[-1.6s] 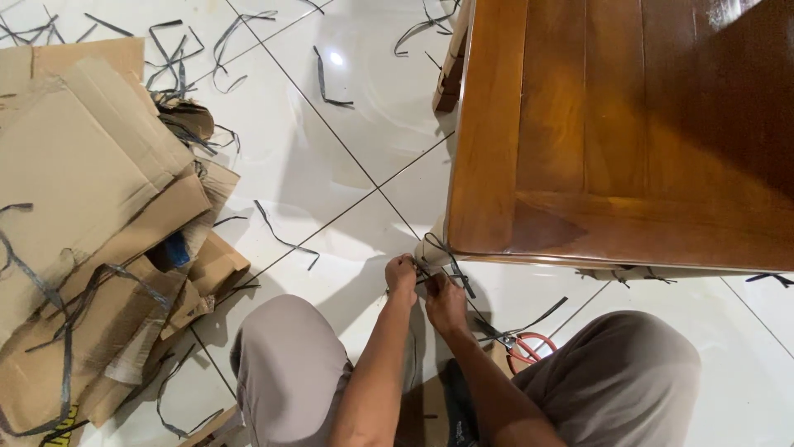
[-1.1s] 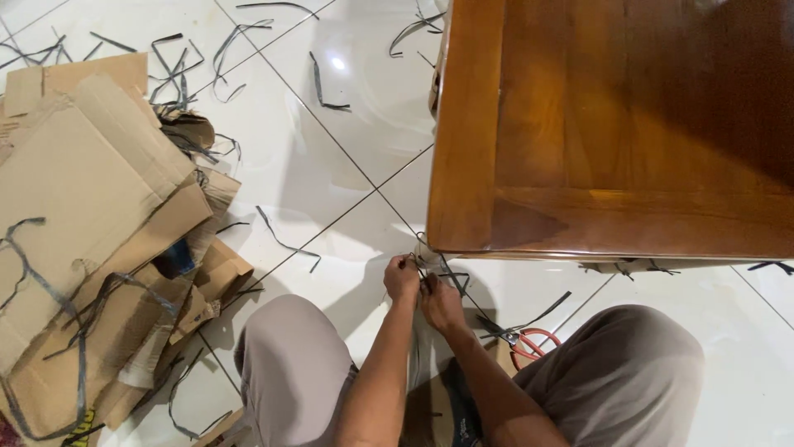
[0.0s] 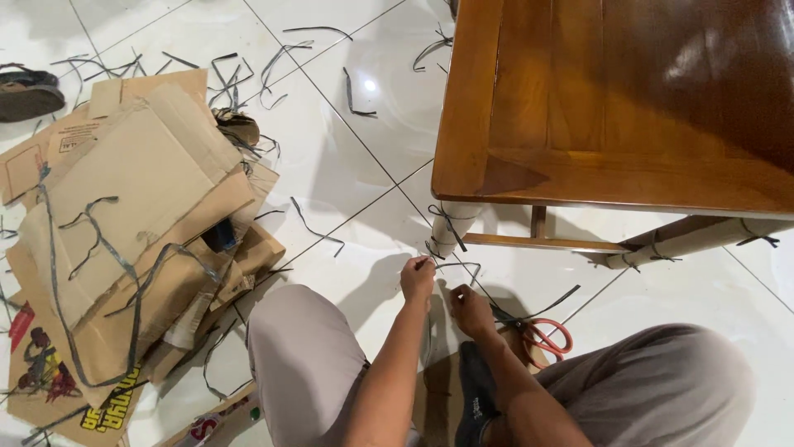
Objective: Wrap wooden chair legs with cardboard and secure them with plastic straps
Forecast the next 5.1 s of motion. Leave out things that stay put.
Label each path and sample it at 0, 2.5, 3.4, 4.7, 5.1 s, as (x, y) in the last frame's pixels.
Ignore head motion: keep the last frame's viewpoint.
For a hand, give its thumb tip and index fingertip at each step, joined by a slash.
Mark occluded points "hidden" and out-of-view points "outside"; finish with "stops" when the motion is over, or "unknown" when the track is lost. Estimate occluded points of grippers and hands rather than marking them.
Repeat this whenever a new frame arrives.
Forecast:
folded cardboard strip: (217, 418) (217, 418) (217, 418) (204, 428) (319, 325)
left hand: (434, 262)/(431, 259) outside (379, 394)/(379, 402) (274, 385)/(276, 375) (390, 353)/(388, 349)
right hand: (453, 303)/(456, 298) (320, 388)/(326, 379) (310, 385)/(311, 380) (427, 370)/(429, 364) (438, 336)/(438, 329)

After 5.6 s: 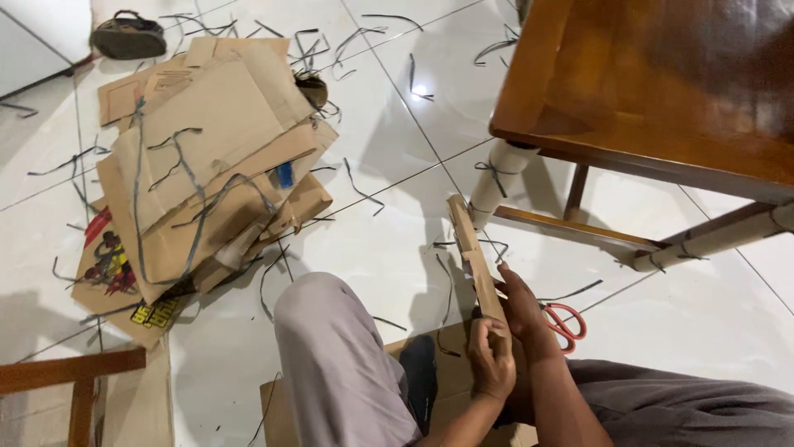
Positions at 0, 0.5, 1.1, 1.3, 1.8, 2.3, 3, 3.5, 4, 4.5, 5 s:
folded cardboard strip: (479, 271) (531, 290) (589, 332) (596, 328) (595, 263) (597, 232) (600, 218) (597, 216) (599, 211) (594, 211) (594, 217)
left hand: (502, 340)/(504, 331) (534, 336)/(516, 312) (561, 318)/(552, 299) (564, 320)/(552, 291) (550, 261)/(564, 242) (560, 240)/(574, 218) (555, 234)/(562, 207) (549, 245)/(556, 212) (542, 239)/(551, 212) (540, 236)/(552, 210) (551, 241)/(551, 224)
right hand: (507, 268)/(496, 270) (530, 306)/(519, 310) (563, 306)/(561, 303) (579, 302)/(574, 302) (575, 272)/(576, 278) (579, 241)/(578, 255) (587, 232)/(592, 243) (589, 229)/(579, 246) (600, 239)/(610, 222) (591, 246)/(596, 240) (589, 251)/(597, 227)

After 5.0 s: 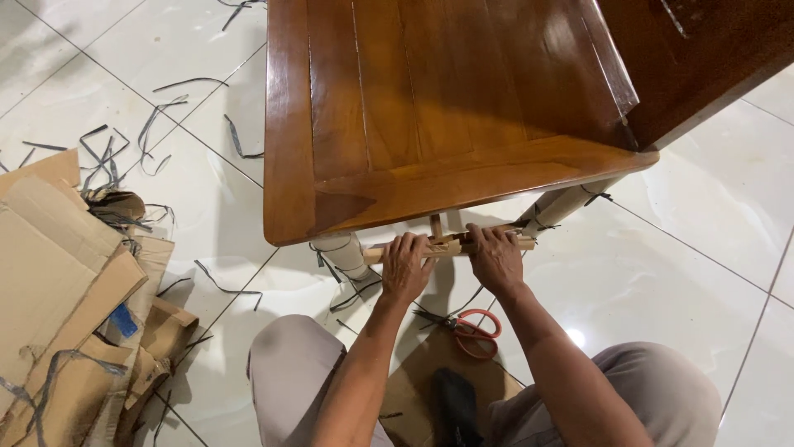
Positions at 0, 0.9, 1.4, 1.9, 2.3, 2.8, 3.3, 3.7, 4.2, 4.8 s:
left hand: (433, 260)/(426, 246) (427, 253)/(425, 245) (421, 250)/(426, 226) (423, 252)/(415, 244) (419, 242)/(414, 238) (433, 253)/(418, 241) (423, 249)/(417, 241) (423, 252)/(417, 241) (416, 257)/(413, 247) (416, 261)/(423, 240)
right hand: (472, 253)/(469, 228) (471, 248)/(474, 238) (469, 240)/(468, 234) (462, 245)/(467, 235) (461, 245)/(467, 227) (461, 245)/(466, 239) (460, 241)/(462, 240) (458, 244)/(460, 244) (453, 251)/(454, 249) (463, 280)/(470, 271)

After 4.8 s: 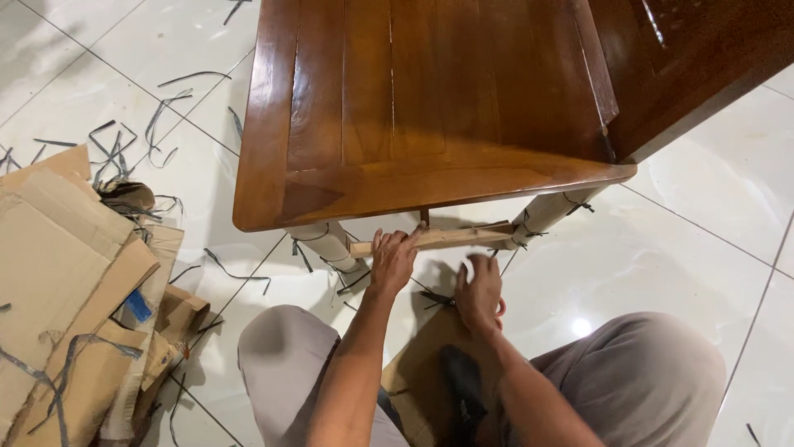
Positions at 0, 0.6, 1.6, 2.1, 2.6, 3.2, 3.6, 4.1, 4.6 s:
folded cardboard strip: (433, 240) (432, 240) (423, 246) (422, 247) (422, 252) (417, 249) stops
black plastic strap: (474, 277) (477, 272) (459, 277) (479, 264) (475, 249) (473, 256) (480, 250) (484, 244) (485, 243)
left hand: (416, 250)/(422, 229) (416, 255)/(441, 227) (442, 250)/(439, 240) (440, 252)/(449, 234) (455, 251)/(454, 224) (475, 228)/(463, 235) (465, 235)/(461, 235) (486, 234)/(485, 232) (482, 242)/(478, 244)
right hand: (462, 267)/(469, 258) (455, 301)/(455, 288) (463, 294)/(473, 290) (466, 262)/(467, 262) (479, 243)/(482, 246) (476, 241)/(478, 248) (479, 251)/(476, 257) (487, 258)/(484, 256) (483, 262)/(482, 257)

